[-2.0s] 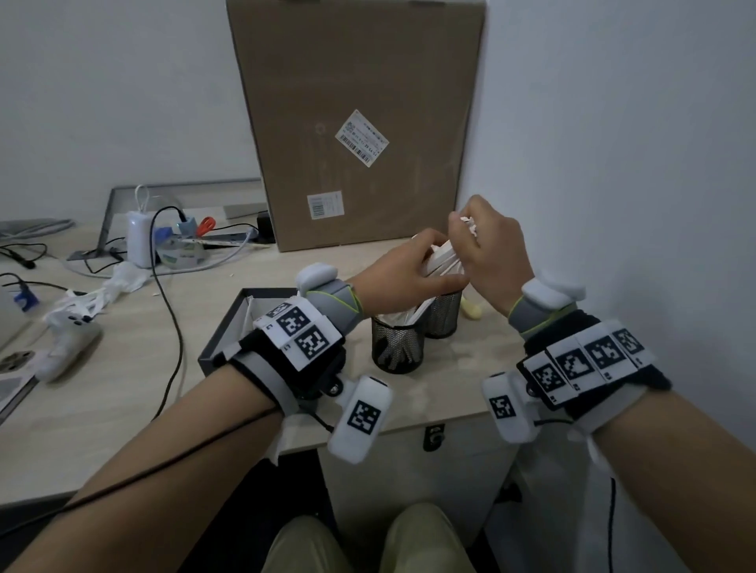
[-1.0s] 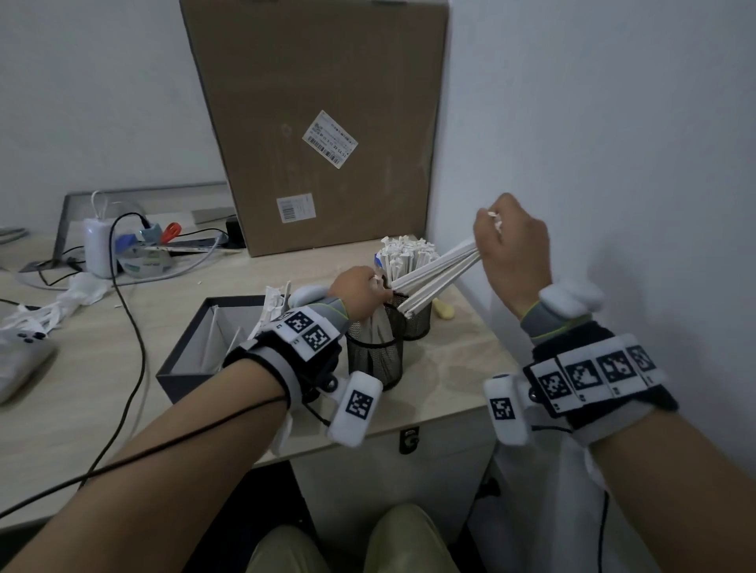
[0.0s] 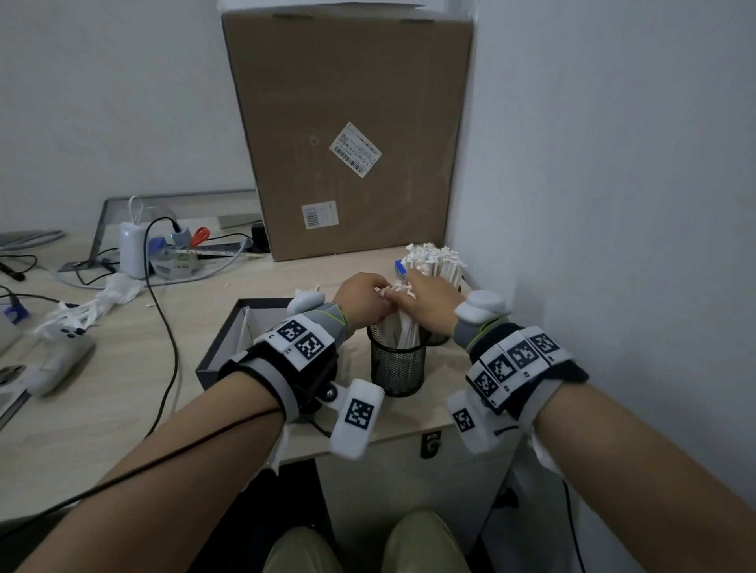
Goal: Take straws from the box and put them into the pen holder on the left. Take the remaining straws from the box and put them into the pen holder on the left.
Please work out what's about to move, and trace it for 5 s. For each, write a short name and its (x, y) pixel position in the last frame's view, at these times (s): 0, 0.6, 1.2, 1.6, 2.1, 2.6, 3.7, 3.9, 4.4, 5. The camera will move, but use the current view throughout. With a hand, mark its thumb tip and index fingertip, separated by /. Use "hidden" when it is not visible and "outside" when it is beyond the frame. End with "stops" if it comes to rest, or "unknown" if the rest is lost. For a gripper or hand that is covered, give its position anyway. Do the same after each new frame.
dark gray open box: (242, 338) (242, 338) (242, 338) (237, 365) (233, 341) (237, 340) (241, 339) (243, 338) (244, 339) (256, 342)
bunch of paper-wrapped straws: hidden hidden (279, 329) (279, 329) (278, 319) (257, 316) (264, 321) (260, 318) (261, 320) (223, 296)
left hand: (392, 302)/(391, 302) (380, 285)/(375, 260) (267, 309)/(277, 306) (271, 319)/(267, 303) (293, 329)/(281, 330) (276, 322)/(269, 316) (279, 319)/(283, 308) (275, 325)/(278, 309) (279, 331)/(284, 327) (243, 286)/(250, 292)
right hand: (387, 289)/(408, 289) (402, 269)/(413, 278) (300, 321)/(321, 348) (301, 316)/(310, 330) (300, 326)/(313, 301) (300, 322)/(310, 308) (297, 320)/(308, 314) (298, 322)/(308, 312) (299, 323)/(309, 311) (303, 319)/(314, 316)

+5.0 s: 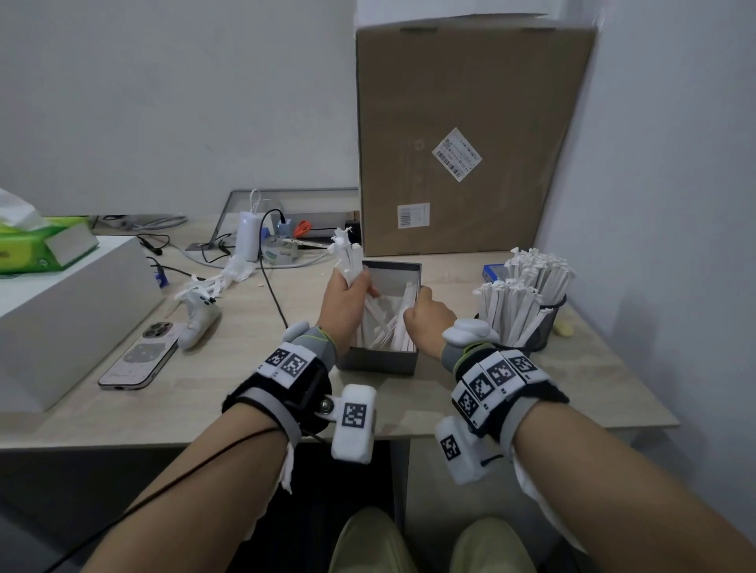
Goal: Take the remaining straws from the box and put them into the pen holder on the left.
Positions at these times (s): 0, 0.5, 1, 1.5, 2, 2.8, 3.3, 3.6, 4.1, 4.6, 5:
bunch of paper-wrapped straws: (354, 278) (335, 257) (406, 251) (458, 285) (516, 277) (559, 279) (543, 301) (520, 310) (517, 318) hidden hidden
left hand: (365, 272)/(369, 278) (336, 217)/(340, 236) (433, 223)/(432, 255) (473, 265)/(474, 283) (511, 255)/(513, 256) (583, 281)/(565, 261) (496, 299)/(471, 277) (519, 329)/(487, 280) (516, 313)/(504, 285) (478, 286)/(459, 248) (371, 312)/(376, 300)
right hand: (413, 308)/(420, 307) (430, 273)/(422, 303) (466, 261)/(409, 273) (419, 222)/(421, 247) (484, 223)/(505, 230) (559, 219)/(573, 244) (554, 237)/(562, 261) (511, 263)/(522, 281) (497, 298)/(511, 292) (510, 282)/(531, 255) (403, 311)/(425, 337)

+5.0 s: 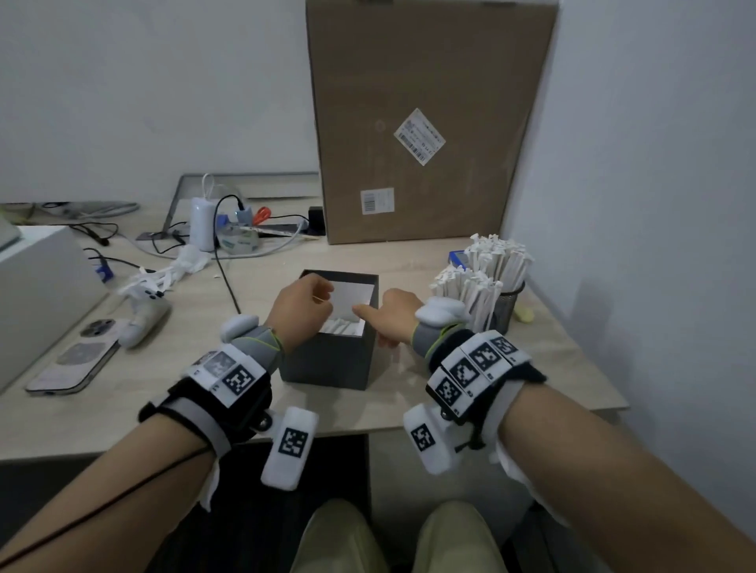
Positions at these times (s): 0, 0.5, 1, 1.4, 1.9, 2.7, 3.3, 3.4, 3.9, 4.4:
dark gray open box: (332, 331) (322, 305) (320, 303) (319, 305) (320, 305) (321, 306) (323, 306) (321, 306) (321, 306) (329, 319)
bunch of paper-wrapped straws: (340, 325) (340, 325) (340, 325) (340, 325) (340, 298) (341, 301) (329, 298) (324, 297) (316, 295) (275, 249)
left hand: (323, 304)/(329, 291) (309, 309)/(306, 283) (339, 321)/(300, 292) (343, 321)/(301, 282) (337, 318)/(313, 296) (351, 319)/(334, 312) (347, 304)/(345, 309) (342, 303)/(340, 308) (336, 303)/(337, 312) (313, 229)/(322, 246)
right hand: (354, 303)/(377, 330) (361, 303)/(370, 290) (356, 314)/(378, 277) (355, 317)/(376, 279) (357, 316)/(376, 280) (356, 318)/(376, 282) (355, 316)/(375, 281) (353, 316)/(375, 282) (359, 318)/(376, 282) (361, 299)/(365, 306)

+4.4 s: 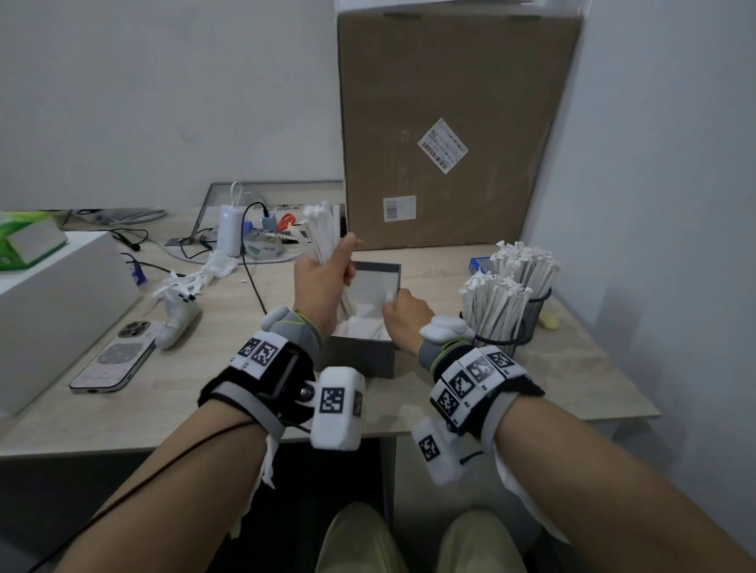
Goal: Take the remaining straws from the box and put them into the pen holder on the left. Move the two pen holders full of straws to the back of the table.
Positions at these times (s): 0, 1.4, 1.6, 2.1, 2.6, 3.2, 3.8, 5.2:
dark gray open box: (360, 323) (378, 315) (378, 315) (378, 315) (378, 315) (378, 315) (378, 315) (329, 334)
bunch of paper-wrapped straws: (327, 254) (505, 268) (521, 269) (538, 288) (500, 309) (503, 305) hidden hidden
left hand: (351, 236)/(359, 251) (513, 272)/(493, 273) (524, 270)/(522, 290) (486, 263)/(472, 255) (491, 330)/(475, 281) (511, 301)/(489, 265) (370, 293)/(371, 281) (370, 352)/(371, 348)
right hand: (393, 304)/(396, 311) (475, 224)/(488, 234) (500, 219)/(526, 238) (572, 224)/(584, 250) (487, 270)/(502, 277) (488, 292)/(493, 279) (424, 272)/(440, 279) (370, 331)/(389, 285)

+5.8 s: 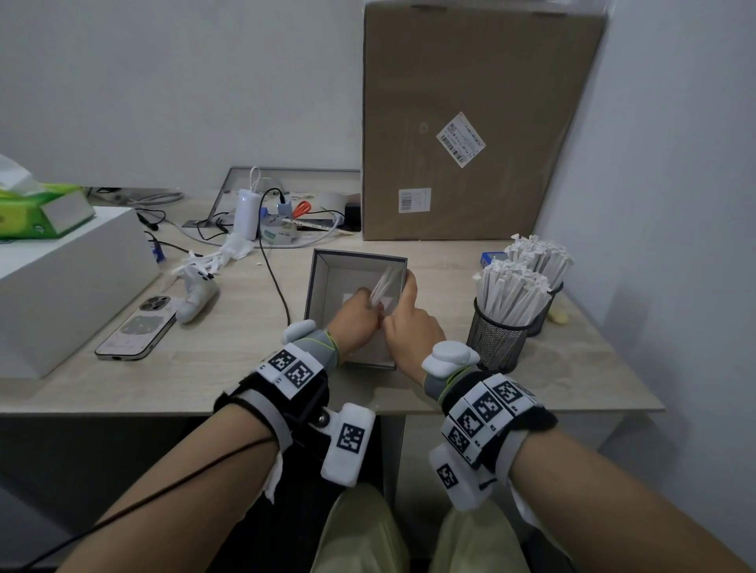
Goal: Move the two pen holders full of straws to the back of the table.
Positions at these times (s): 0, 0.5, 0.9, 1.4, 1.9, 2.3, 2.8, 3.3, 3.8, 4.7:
black mesh pen holder: (497, 338) (497, 338) (497, 338) (497, 338) (497, 338) (497, 338) (497, 338) (497, 338) (505, 340) (465, 240)
black mesh pen holder: (542, 311) (542, 311) (542, 311) (542, 311) (542, 311) (542, 311) (542, 311) (542, 311) (542, 311) (518, 254)
small bunch of paper-wrapped straws: (382, 289) (371, 335) (369, 304) (365, 264) (371, 249) (473, 227) (550, 259) hidden hidden hidden
left hand: (382, 308)/(383, 309) (377, 355)/(356, 354) (362, 352)/(349, 356) (361, 277)/(355, 281) (388, 235)/(392, 254) (479, 237)/(473, 260) (486, 259)/(482, 249) (510, 316)/(472, 264) (520, 331)/(481, 281) (476, 226)/(444, 195)
right hand: (389, 315)/(412, 273) (392, 318)/(411, 271) (391, 321)/(407, 273) (392, 300)/(404, 273) (404, 256)/(400, 281) (460, 205)/(462, 233) (549, 219)/(552, 244) (501, 279)/(509, 236) (565, 258)/(575, 242) (508, 235)/(542, 213)

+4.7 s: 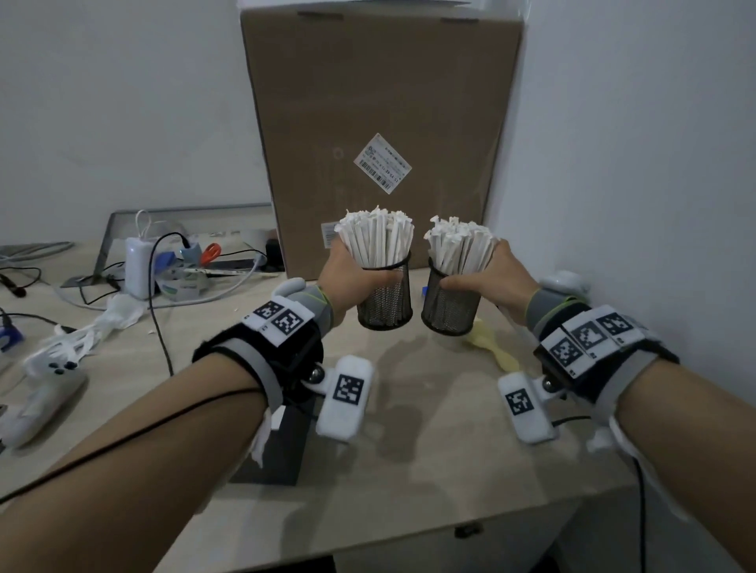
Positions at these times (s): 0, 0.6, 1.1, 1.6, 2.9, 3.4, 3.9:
black mesh pen holder: (384, 295) (406, 252) (412, 263) (411, 256) stops
black mesh pen holder: (451, 301) (446, 253) stops
dark gray open box: (274, 447) (274, 447) (274, 447) (274, 447) (317, 324) (351, 279) (354, 277)
left hand: (398, 274)/(359, 235) (417, 242)/(389, 220) (427, 257)/(384, 232) (350, 210)/(315, 192) (279, 328)/(268, 331) (323, 285)/(312, 285) (319, 273)/(321, 281)
right hand: (437, 280)/(475, 246) (435, 240)/(467, 213) (436, 247)/(481, 214) (410, 190)/(426, 178) (357, 304)/(345, 308) (388, 260)/(379, 268) (386, 251)/(386, 252)

